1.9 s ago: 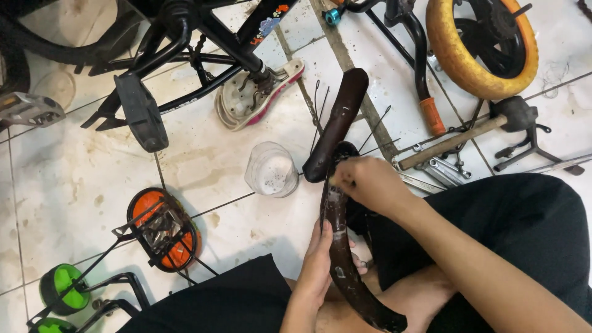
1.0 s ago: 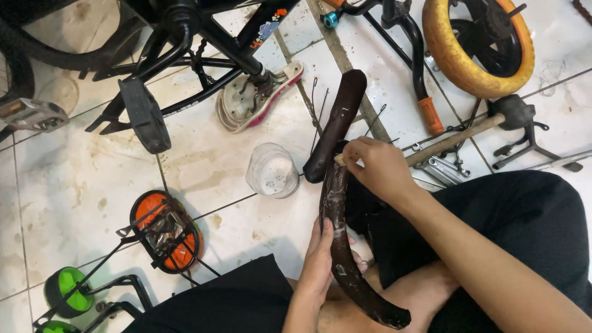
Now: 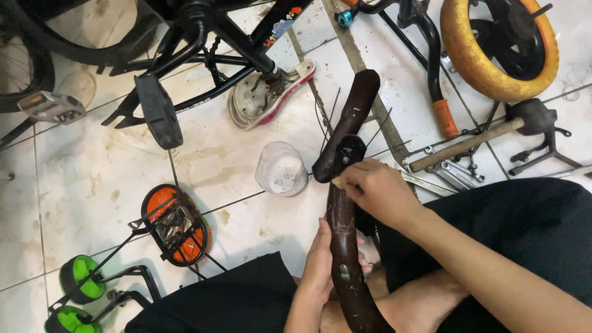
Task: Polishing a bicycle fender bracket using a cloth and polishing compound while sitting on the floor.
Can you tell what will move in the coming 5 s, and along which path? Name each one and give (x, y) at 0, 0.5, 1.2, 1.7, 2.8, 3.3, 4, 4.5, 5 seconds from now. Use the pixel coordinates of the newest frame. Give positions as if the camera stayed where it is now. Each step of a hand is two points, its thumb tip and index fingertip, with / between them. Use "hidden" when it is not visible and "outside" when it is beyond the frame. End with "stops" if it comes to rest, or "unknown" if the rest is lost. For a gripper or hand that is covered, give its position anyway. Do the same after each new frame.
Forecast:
dark brown curved bicycle fender with metal bracket: (343, 242) (343, 238) (343, 239) (343, 237) (349, 209) (347, 205) (343, 202) (339, 199) (344, 202)
small yellow polishing cloth: (339, 182) (340, 176) (338, 191) (340, 176) (338, 218) (334, 220) (348, 204) (340, 200) (344, 201)
left hand: (317, 220)/(349, 223) (317, 216)/(353, 226) (318, 218)/(344, 215) (319, 216)/(344, 211) (317, 192)/(345, 200) (318, 183)/(337, 194) (316, 185)/(346, 192) (317, 182)/(339, 183) (318, 188)/(344, 190)
right hand: (351, 187)/(348, 185) (355, 180)/(352, 175) (350, 201)/(345, 195) (353, 184)/(349, 178) (349, 229)/(349, 222) (347, 227)/(345, 225) (356, 203)/(347, 203) (343, 207)/(338, 197) (345, 203)/(343, 200)

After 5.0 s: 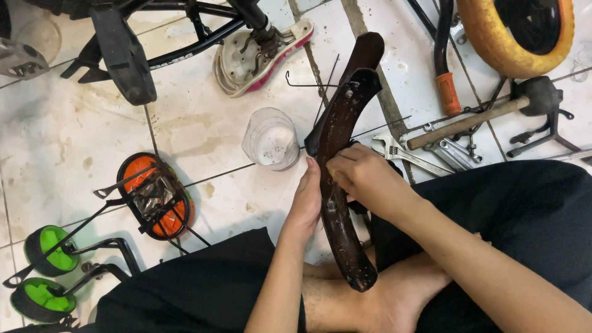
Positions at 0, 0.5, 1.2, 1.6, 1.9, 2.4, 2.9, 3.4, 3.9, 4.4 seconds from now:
dark brown curved bicycle fender with metal bracket: (334, 174) (335, 168) (330, 172) (333, 174) (329, 174) (328, 171) (330, 172) (333, 172) (335, 174) (336, 190)
small yellow polishing cloth: (334, 173) (340, 203) (333, 208) (333, 191) (331, 213) (348, 240) (342, 201) (340, 180) (339, 190) (339, 185)
left hand: (308, 158)/(335, 162) (322, 148)/(318, 153) (307, 159)/(339, 166) (324, 148)/(317, 149) (304, 156)/(332, 155) (304, 157)/(328, 150) (309, 159)/(321, 146) (318, 157)/(319, 144) (316, 152)/(318, 143) (313, 168)/(341, 166)
right hand: (336, 175)/(333, 172) (346, 211)/(341, 204) (345, 216)/(339, 204) (334, 195)/(332, 192) (338, 223)/(336, 218) (356, 245)/(352, 242) (345, 209)/(345, 207) (343, 188)/(345, 185) (340, 197)/(341, 193) (340, 188)/(338, 188)

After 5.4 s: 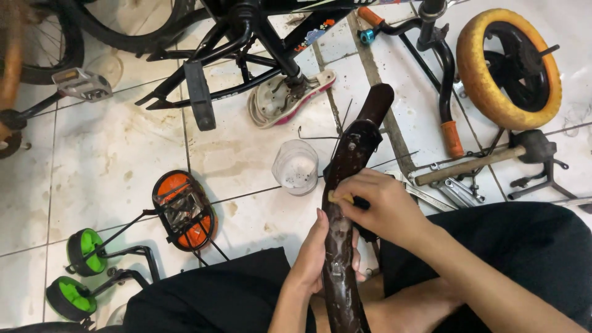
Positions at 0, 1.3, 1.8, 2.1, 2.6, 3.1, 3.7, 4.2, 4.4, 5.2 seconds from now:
dark brown curved bicycle fender with metal bracket: (339, 236) (340, 232) (337, 227) (334, 227) (336, 231) (335, 232) (336, 223) (335, 221) stops
small yellow polishing cloth: (336, 196) (345, 188) (331, 215) (337, 193) (337, 184) (334, 207) (327, 237) (325, 243) (328, 240) (330, 278)
left hand: (315, 208)/(352, 219) (315, 201)/(355, 227) (314, 199)/(351, 221) (311, 198)/(349, 221) (316, 200)/(351, 223) (310, 198)/(349, 222) (316, 205)/(320, 200) (325, 195)/(323, 190) (325, 197)/(322, 192) (324, 204)/(332, 192)
right hand: (344, 206)/(339, 196) (353, 195)/(349, 188) (338, 216)/(333, 216) (342, 192)/(339, 193) (345, 185)/(341, 181) (341, 209)/(338, 211) (334, 240)/(332, 242) (332, 247)/(331, 246) (336, 243)/(336, 243) (338, 281)/(328, 282)

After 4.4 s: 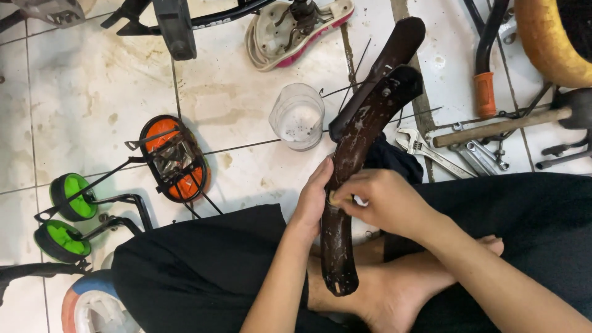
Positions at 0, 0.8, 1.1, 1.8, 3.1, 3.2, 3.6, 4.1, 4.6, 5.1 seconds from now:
dark brown curved bicycle fender with metal bracket: (344, 176) (342, 176) (341, 179) (344, 173) (348, 178) (350, 182) (357, 184) (354, 184) (340, 202) (336, 199)
small yellow polishing cloth: (334, 198) (333, 238) (328, 239) (330, 270) (353, 158) (347, 172) (373, 119) (355, 159) (351, 136) (355, 115)
left hand: (334, 150)/(331, 147) (332, 159)/(342, 147) (325, 160)/(336, 149) (324, 158)/(337, 148) (333, 158)/(342, 150) (337, 158)/(343, 151) (351, 168)/(365, 156) (332, 161)/(372, 180) (322, 186)/(342, 170) (317, 183)/(348, 184)
right hand: (342, 202)/(342, 202) (342, 242)/(330, 242) (338, 243)/(332, 243) (338, 274)/(331, 276) (362, 164)/(360, 160) (355, 180)/(351, 175) (386, 129)/(384, 122) (366, 168)/(361, 163) (363, 145)/(356, 137) (370, 122)/(368, 118)

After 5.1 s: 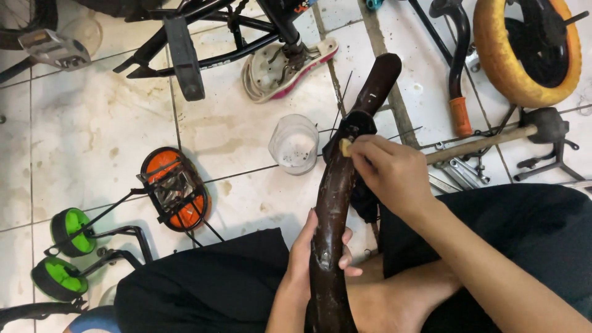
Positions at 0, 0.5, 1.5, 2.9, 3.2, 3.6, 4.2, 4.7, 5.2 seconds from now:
dark brown curved bicycle fender with metal bracket: (330, 226) (332, 227) (332, 221) (332, 214) stops
small yellow polishing cloth: (345, 147) (344, 152) (329, 188) (329, 205) (327, 234) (327, 198) (338, 162) (340, 164) (338, 173)
right hand: (359, 153)/(357, 150) (356, 156)/(351, 154) (339, 192)/(336, 191) (341, 208)/(340, 204) (335, 236)/(332, 231) (332, 202)/(335, 198) (349, 169)/(349, 169) (353, 171)/(351, 167) (353, 181)/(349, 176)

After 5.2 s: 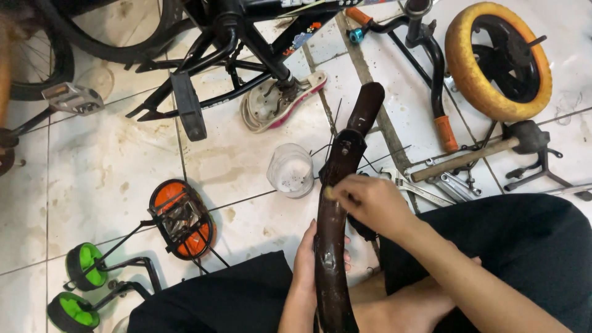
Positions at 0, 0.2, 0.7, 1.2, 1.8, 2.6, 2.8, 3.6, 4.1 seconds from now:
small yellow polishing cloth: (330, 193) (336, 179) (334, 176) (340, 157) (344, 151) (333, 182) (336, 169) (321, 219) (326, 206)
left hand: (310, 221)/(338, 229) (308, 220)/(338, 227) (318, 224)/(351, 233) (324, 232)/(345, 235) (325, 231)/(352, 229) (294, 221)/(343, 237) (296, 220)/(342, 235) (304, 221)/(336, 234) (303, 222)/(330, 220)
right hand: (345, 200)/(340, 195) (347, 187)/(343, 184) (346, 182)/(344, 180) (352, 165)/(345, 159) (356, 164)/(349, 159) (344, 190)/(339, 186) (351, 178)/(347, 174) (332, 227)/(326, 224) (335, 215)/(330, 208)

